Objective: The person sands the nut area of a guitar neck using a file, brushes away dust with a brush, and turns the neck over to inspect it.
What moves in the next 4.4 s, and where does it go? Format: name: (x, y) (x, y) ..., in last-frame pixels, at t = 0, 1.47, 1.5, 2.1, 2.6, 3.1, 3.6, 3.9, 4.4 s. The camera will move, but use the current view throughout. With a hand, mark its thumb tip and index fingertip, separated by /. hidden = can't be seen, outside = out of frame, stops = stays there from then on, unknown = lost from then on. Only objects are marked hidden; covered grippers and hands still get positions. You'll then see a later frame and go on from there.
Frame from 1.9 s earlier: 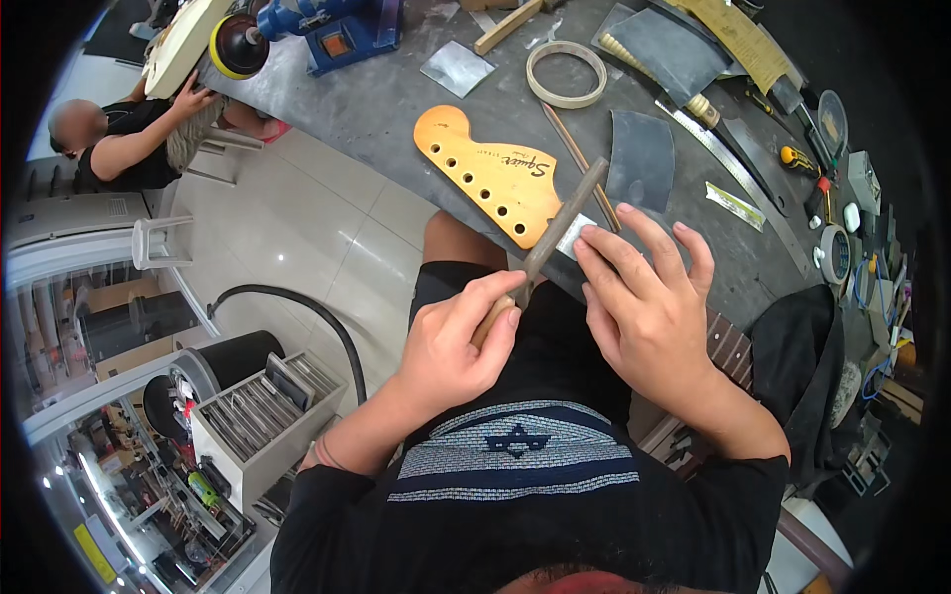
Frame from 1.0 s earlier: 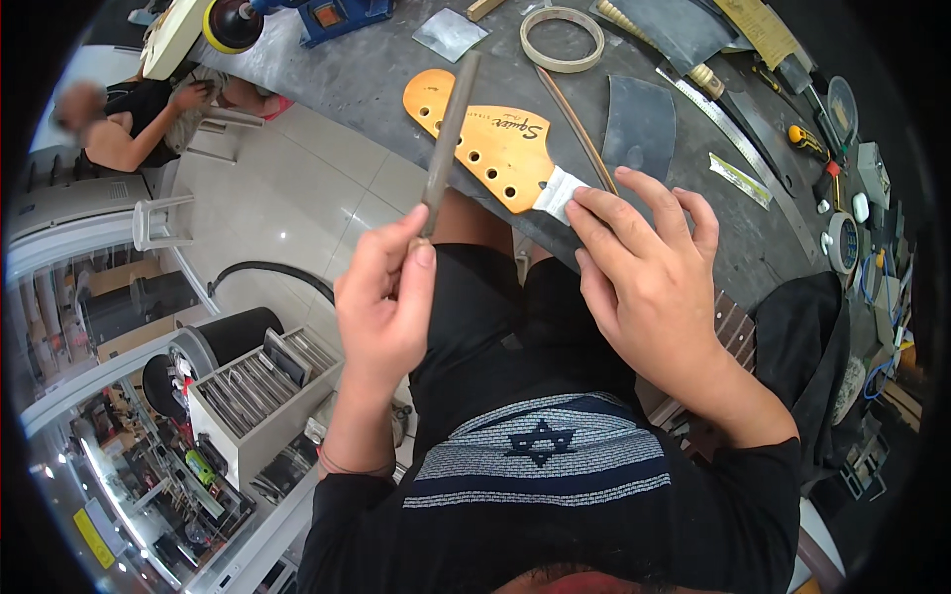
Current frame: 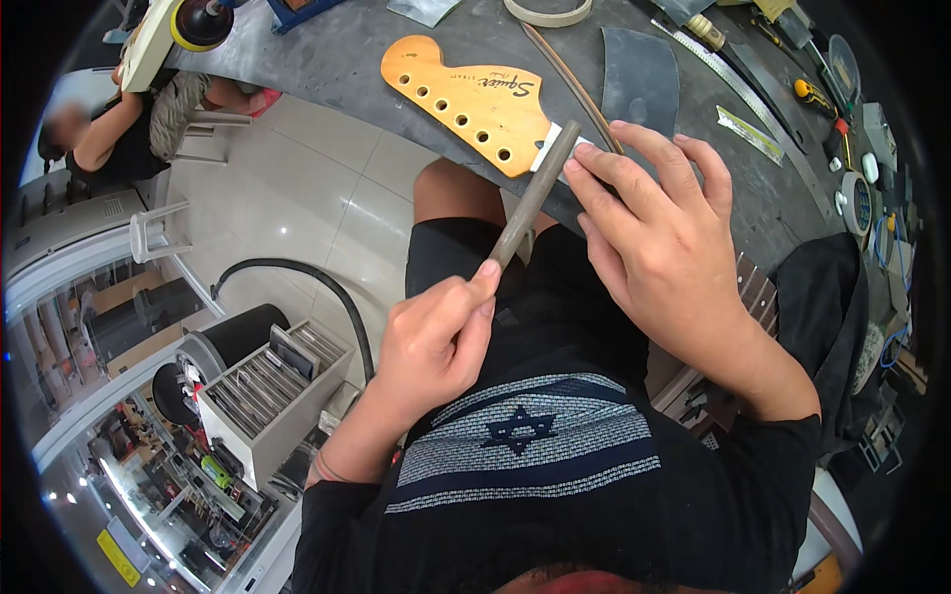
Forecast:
gray metal hand file: (532, 199) (586, 107) (587, 110) (544, 174) (581, 112) (559, 140) (576, 123) (578, 119) (547, 183)
left hand: (482, 296)/(496, 269) (532, 228)/(548, 183) (543, 210)/(561, 166) (503, 282)/(521, 243) (536, 207)/(550, 180) (520, 233)/(523, 216) (536, 220)/(546, 197) (530, 233)/(544, 197) (501, 287)/(515, 257)
right hand: (603, 221)/(578, 169) (616, 216)/(583, 167) stops

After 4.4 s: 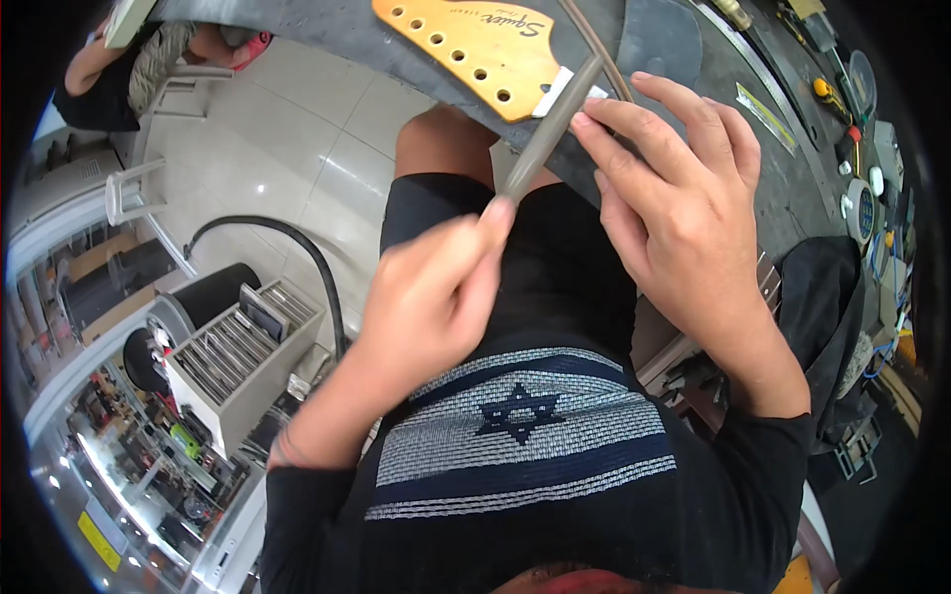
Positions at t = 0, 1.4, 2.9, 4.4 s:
gray metal hand file: (547, 135) (573, 104) (550, 65) (545, 105)
left hand: (487, 247)/(505, 213) (515, 211)/(530, 179) (519, 160)/(514, 116) (489, 214)/(502, 179)
right hand: (624, 176)/(587, 125) (618, 184)/(598, 129) (618, 162)/(600, 118) (601, 180)/(588, 129)

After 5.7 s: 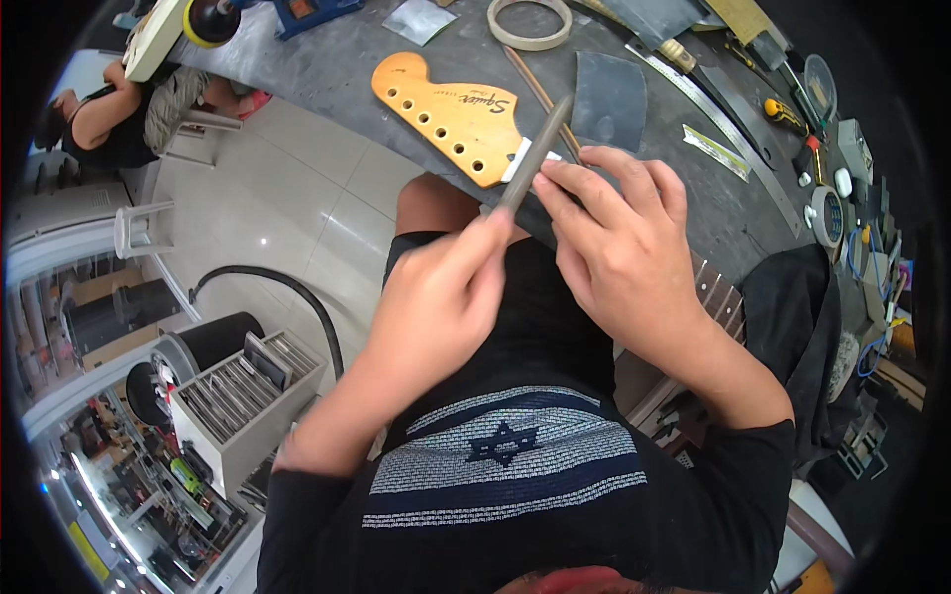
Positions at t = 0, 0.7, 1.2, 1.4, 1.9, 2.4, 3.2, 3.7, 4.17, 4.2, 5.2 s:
gray metal hand file: (535, 157) (533, 166) (552, 145) (543, 150) (546, 160) (517, 194) (546, 142) (549, 151) (551, 148) (550, 150) (558, 138)
left hand: (493, 253)/(506, 216) (494, 258)/(505, 228) (511, 228)/(525, 203) (499, 233)/(515, 203) (501, 254)/(514, 221) (471, 295)/(483, 266) (512, 235)/(515, 206) (515, 231)/(518, 209) (515, 230)/(521, 204) (514, 231)/(519, 205) (523, 221)/(528, 192)
right hand: (571, 239)/(551, 184) (580, 233)/(553, 183) (584, 235)/(560, 185) (580, 233)/(554, 183) (585, 234)/(558, 187) (578, 234)/(552, 185) (587, 225)/(562, 180) stops

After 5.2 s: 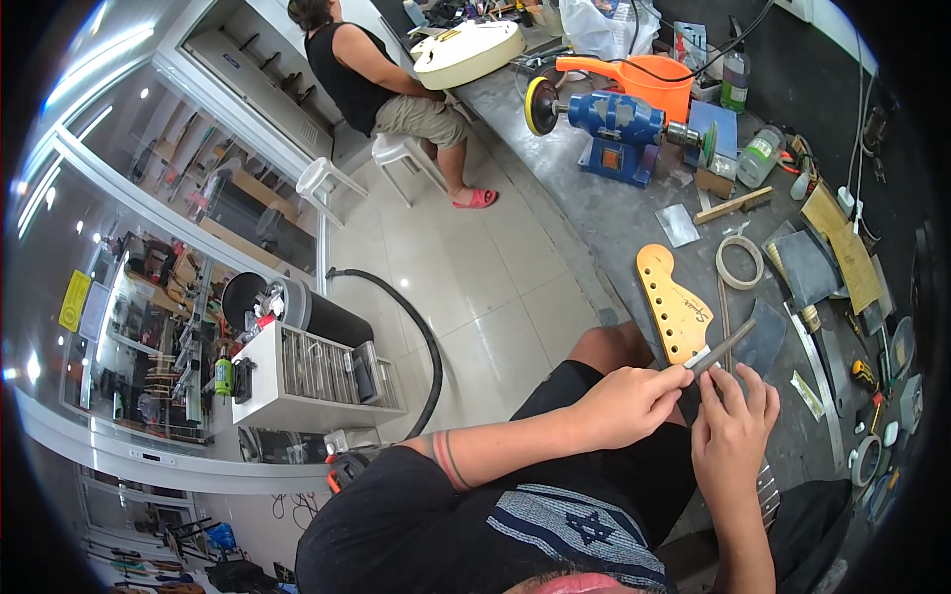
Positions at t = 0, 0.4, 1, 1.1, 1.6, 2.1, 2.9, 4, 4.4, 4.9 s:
gray metal hand file: (719, 350) (721, 348) (725, 349) (726, 349) (724, 350) (727, 353) (699, 335) (700, 336) (700, 357) (708, 355)
left hand: (673, 394)/(685, 377) (673, 393)/(684, 376) (675, 395)/(687, 378) (675, 395)/(687, 377) (675, 395)/(688, 376) (676, 398)/(687, 380) (659, 377)/(671, 356) (649, 388)/(658, 370) (649, 403)/(662, 385) (660, 399)/(676, 382)

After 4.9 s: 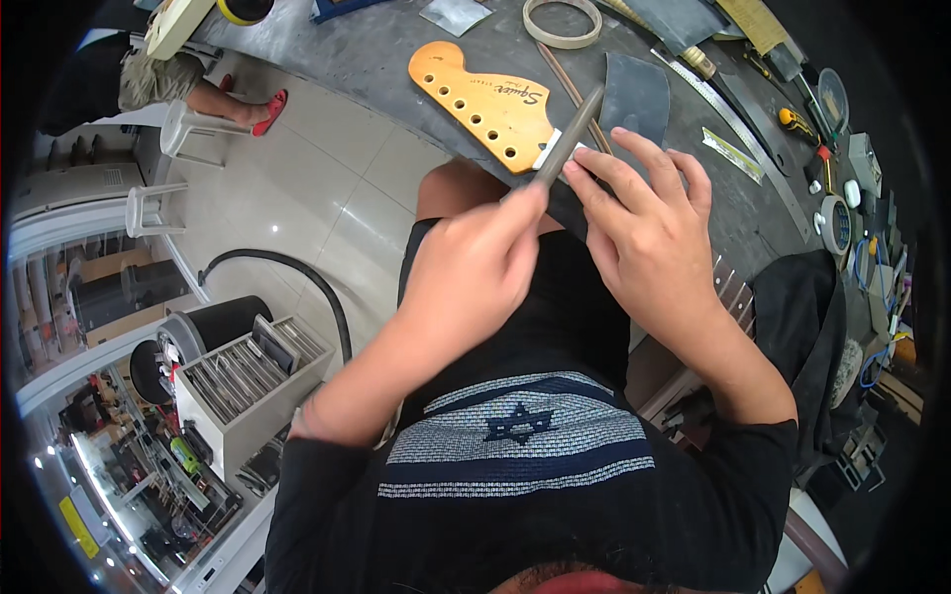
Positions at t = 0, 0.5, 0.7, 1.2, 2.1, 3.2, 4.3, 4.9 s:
gray metal hand file: (566, 143) (576, 129) (538, 187) (576, 118) (517, 212) (555, 109) (536, 176) (564, 155)
left hand: (527, 224)/(538, 194) (536, 205)/(549, 181) (501, 261)/(518, 231) (532, 214)/(543, 188) (475, 293)/(486, 268) (520, 189)/(527, 170) (493, 270)/(507, 238) (518, 237)/(534, 208)

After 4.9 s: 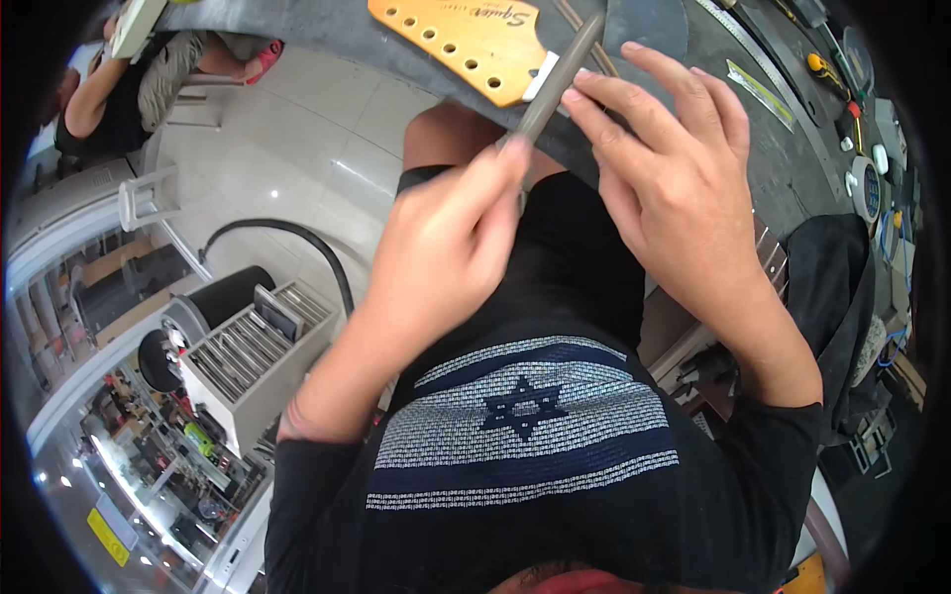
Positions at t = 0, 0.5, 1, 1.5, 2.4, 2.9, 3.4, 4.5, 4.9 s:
gray metal hand file: (556, 85) (509, 144) (537, 59) (560, 61) (562, 76) (517, 136) (572, 39) (513, 133) (523, 107)
left hand: (506, 185)/(523, 149) (463, 256)/(477, 218) (499, 138)/(503, 91) (515, 165)/(532, 115) (514, 180)/(533, 140) (469, 253)/(487, 208) (529, 138)/(544, 104) (467, 248)/(482, 205) (476, 218)/(494, 176)

